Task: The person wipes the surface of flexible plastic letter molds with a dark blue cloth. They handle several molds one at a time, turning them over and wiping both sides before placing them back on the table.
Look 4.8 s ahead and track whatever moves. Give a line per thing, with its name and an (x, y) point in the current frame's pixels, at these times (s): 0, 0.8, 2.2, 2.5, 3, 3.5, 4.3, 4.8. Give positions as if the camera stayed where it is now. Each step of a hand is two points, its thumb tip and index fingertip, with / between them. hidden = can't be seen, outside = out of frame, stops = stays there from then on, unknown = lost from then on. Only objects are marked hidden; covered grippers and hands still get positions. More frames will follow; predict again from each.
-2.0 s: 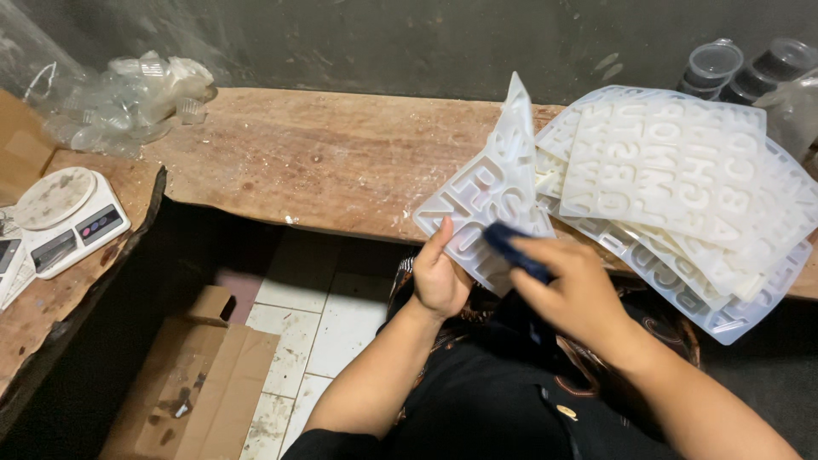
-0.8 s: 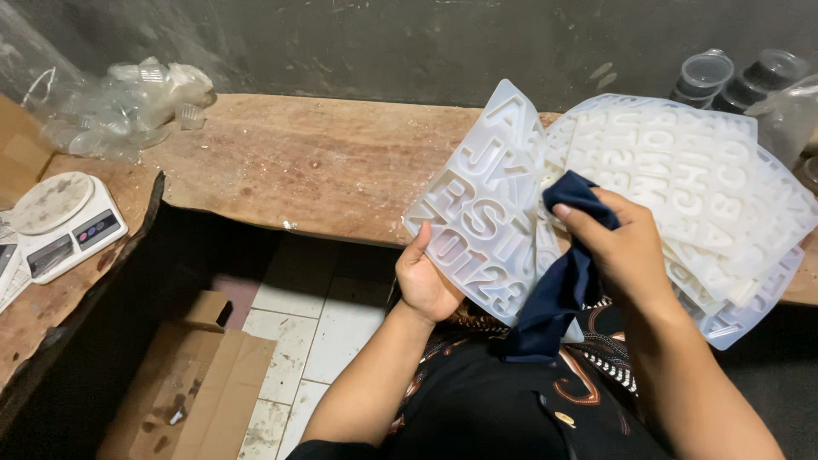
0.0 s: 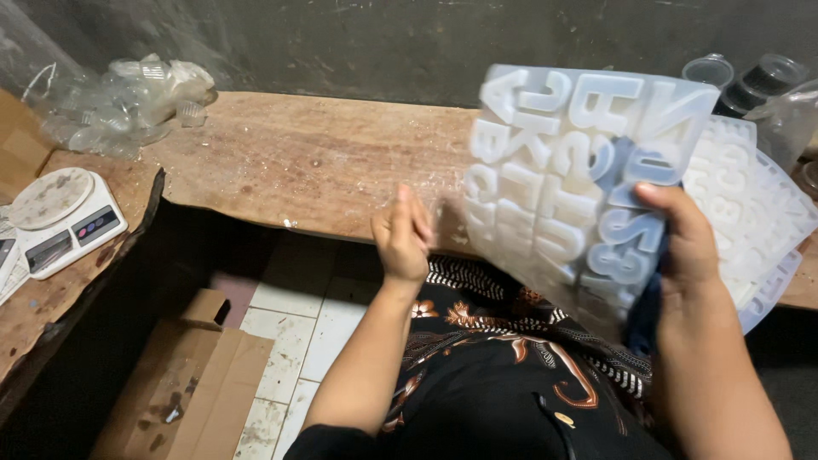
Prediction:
translucent silicone alphabet mold: (578, 192) (540, 231) (530, 280) (532, 281) (540, 261) (503, 285) (501, 287) (522, 263)
dark blue cloth: (643, 300) (693, 217) (547, 223) (554, 227) (601, 274) (524, 211) (608, 281) (603, 247)
left hand: (400, 192)/(424, 238) (470, 208)/(500, 188) (521, 260)/(534, 250) (525, 254)/(542, 247) (524, 239)/(535, 229) (506, 238)/(519, 216) (508, 251)/(521, 227) (493, 244)/(503, 198)
right hand: (642, 191)/(623, 180) (750, 163)/(736, 176) (531, 234)/(543, 226) (526, 245)/(545, 228) (597, 193)/(591, 213) (509, 234)/(527, 251) (519, 239)/(518, 247) (647, 208)/(649, 211)

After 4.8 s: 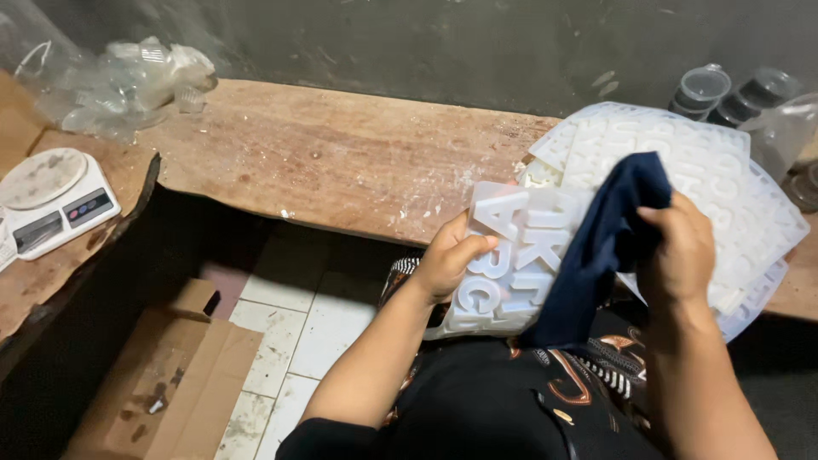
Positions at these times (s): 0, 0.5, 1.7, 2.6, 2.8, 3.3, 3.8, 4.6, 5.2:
translucent silicone alphabet mold: (521, 262) (530, 260) (538, 237) (536, 242) (529, 243) (531, 243) (511, 252) (525, 233) (509, 244)
dark blue cloth: (601, 249) (577, 299) (505, 271) (501, 263) (506, 278) (512, 276) (534, 259) (492, 270) (552, 268)
left hand: (494, 241)/(505, 197) (483, 210)/(508, 213) (464, 196)/(498, 205) (466, 199)/(496, 207) (462, 199)/(492, 203) (464, 197)/(490, 199) (460, 193)/(485, 199) (449, 191)/(482, 195) (456, 184)/(479, 190)
right hand: (646, 213)/(647, 215) (573, 266)/(570, 261) (509, 308)/(487, 269) (503, 300)/(499, 264) (514, 311)/(496, 275) (520, 304)/(501, 275) (534, 270)/(520, 241) (503, 307)/(486, 265) (521, 268)/(540, 227)

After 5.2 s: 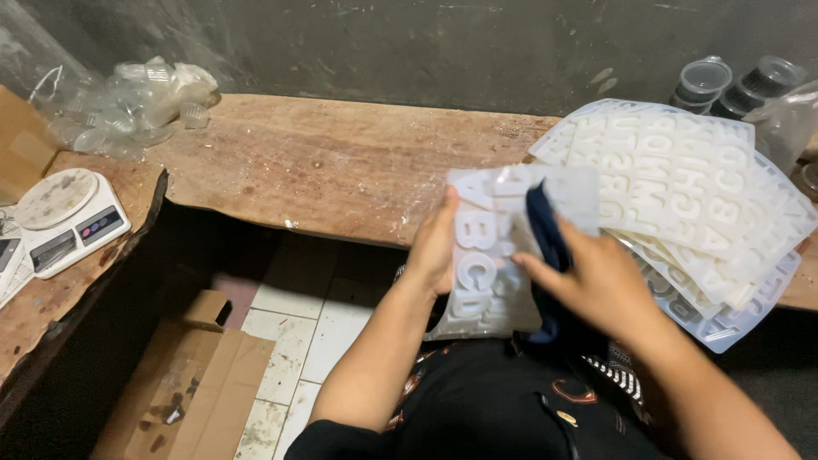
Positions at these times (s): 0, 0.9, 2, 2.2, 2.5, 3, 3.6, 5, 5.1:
translucent silicone alphabet mold: (509, 245) (519, 248) (537, 237) (539, 237) (526, 236) (526, 244) (501, 255) (522, 248) (523, 250)
dark blue cloth: (552, 268) (570, 274) (517, 266) (506, 263) (532, 270) (515, 273) (519, 257) (506, 273) (498, 275)
left hand: (453, 188)/(477, 192) (506, 250)/(515, 222) (488, 236)/(499, 219) (489, 234)/(498, 216) (476, 233)/(485, 216) (468, 232)/(475, 216) (477, 236)/(485, 217) (471, 231)/(476, 213) (473, 232)/(477, 214)
right hand: (521, 269)/(539, 227) (560, 198)/(568, 195) (514, 288)/(511, 264) (511, 293)/(499, 268) (534, 289)/(524, 264) (518, 302)/(513, 278) (523, 288)/(516, 261) (508, 308)/(497, 273) (502, 311)/(484, 265)

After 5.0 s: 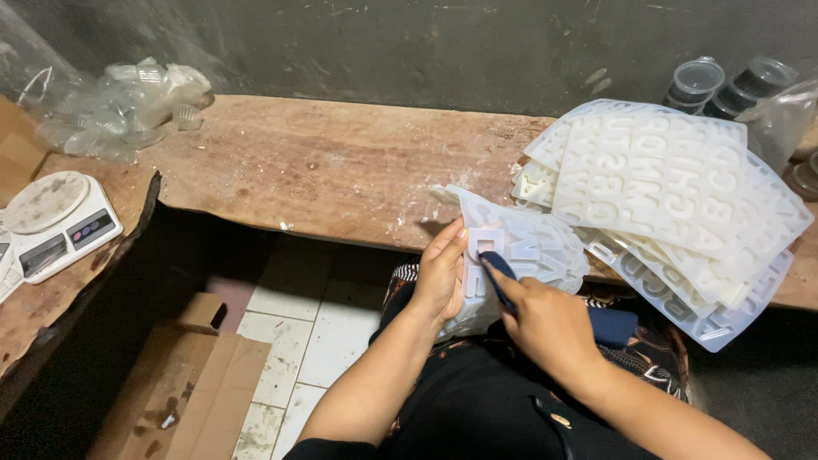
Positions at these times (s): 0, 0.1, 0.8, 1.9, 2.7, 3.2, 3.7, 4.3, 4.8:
translucent silicone alphabet mold: (518, 249) (518, 251) (500, 264) (487, 251) (485, 255) (496, 235) (512, 231) (510, 228) (504, 219)
dark blue cloth: (501, 275) (494, 276) (520, 261) (534, 289) (511, 244) (501, 267) (490, 276) (472, 278) (496, 255)
left hand: (466, 233)/(471, 214) (468, 234)/(472, 215) (479, 232)/(483, 211) (463, 238)/(477, 229) (470, 246)/(493, 256) (459, 242)/(485, 244) (448, 210)/(484, 200) (449, 215)/(478, 200) (445, 212)/(469, 191)
right hand: (504, 310)/(492, 274) (497, 313)/(479, 267) (523, 282)/(509, 232) (545, 253)/(538, 249) (516, 269)/(512, 243) (504, 299)/(501, 269) (493, 310)/(492, 278) (475, 308)/(476, 288) (498, 282)/(493, 251)

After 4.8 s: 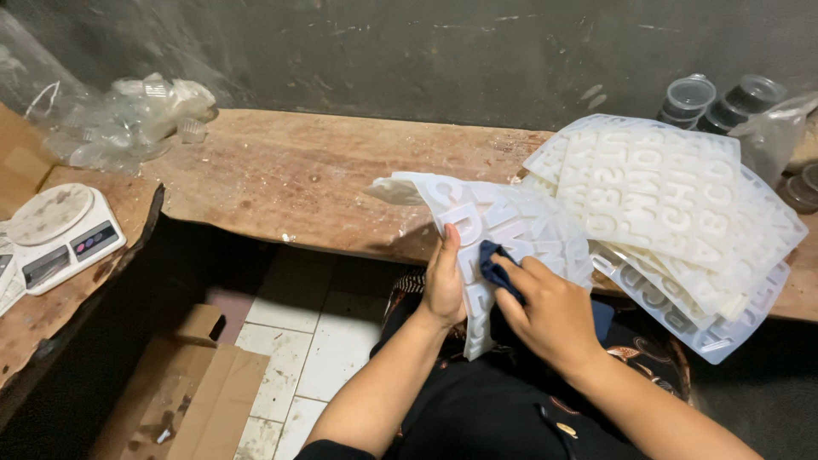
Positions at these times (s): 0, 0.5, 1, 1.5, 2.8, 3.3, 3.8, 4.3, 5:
translucent silicone alphabet mold: (505, 230) (490, 233) (488, 239) (494, 233) (506, 210) (497, 213) (507, 214) (496, 215) (500, 220)
dark blue cloth: (497, 266) (525, 265) (524, 273) (544, 297) (580, 256) (523, 228) (496, 253) (517, 239) (543, 233)
left hand: (447, 224)/(470, 203) (443, 224)/(478, 201) (434, 220)/(463, 210) (480, 180)/(479, 201) (496, 230)/(443, 157) (507, 246)/(456, 173) (493, 259)/(488, 184) (507, 255)/(508, 205) (502, 244)/(494, 199)
right hand: (500, 292)/(494, 262) (525, 276)/(524, 252) (523, 293)/(523, 270) (548, 257)/(550, 258) (595, 191)/(606, 188) (517, 250)/(517, 232) (499, 273)/(493, 257) (518, 258)/(513, 245) (535, 250)/(545, 257)

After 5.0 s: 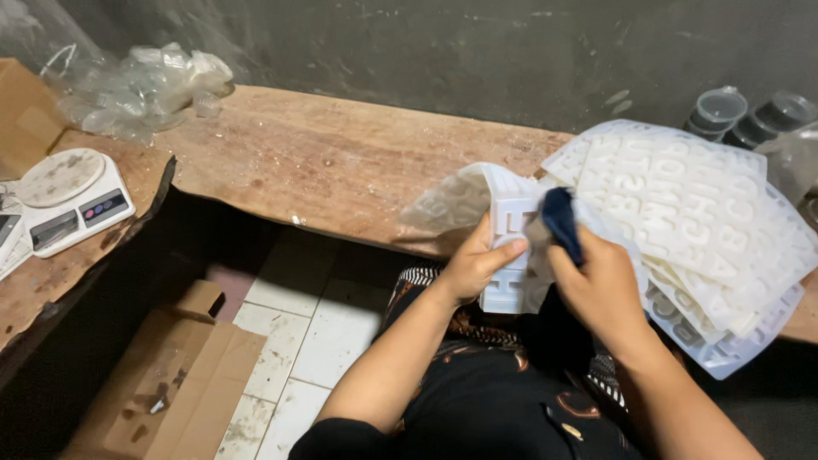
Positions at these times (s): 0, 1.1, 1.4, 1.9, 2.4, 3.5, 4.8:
translucent silicone alphabet mold: (518, 220) (517, 217) (520, 225) (515, 233) (535, 234) (533, 235) (539, 229)
dark blue cloth: (562, 236) (539, 252) (562, 242) (536, 246) (508, 275) (550, 276) (544, 274)
left hand: (518, 243)/(513, 197) (500, 245)/(492, 205) (493, 242)/(484, 200) (482, 228)/(488, 197) (480, 215)/(488, 190) (480, 212)/(494, 191) (461, 210)/(472, 186)
right hand: (552, 252)/(563, 260) (534, 273)/(532, 252) (565, 264)/(560, 239) (539, 269)/(531, 243) (515, 301)/(505, 274) (552, 299)/(536, 252) (546, 304)/(542, 271)

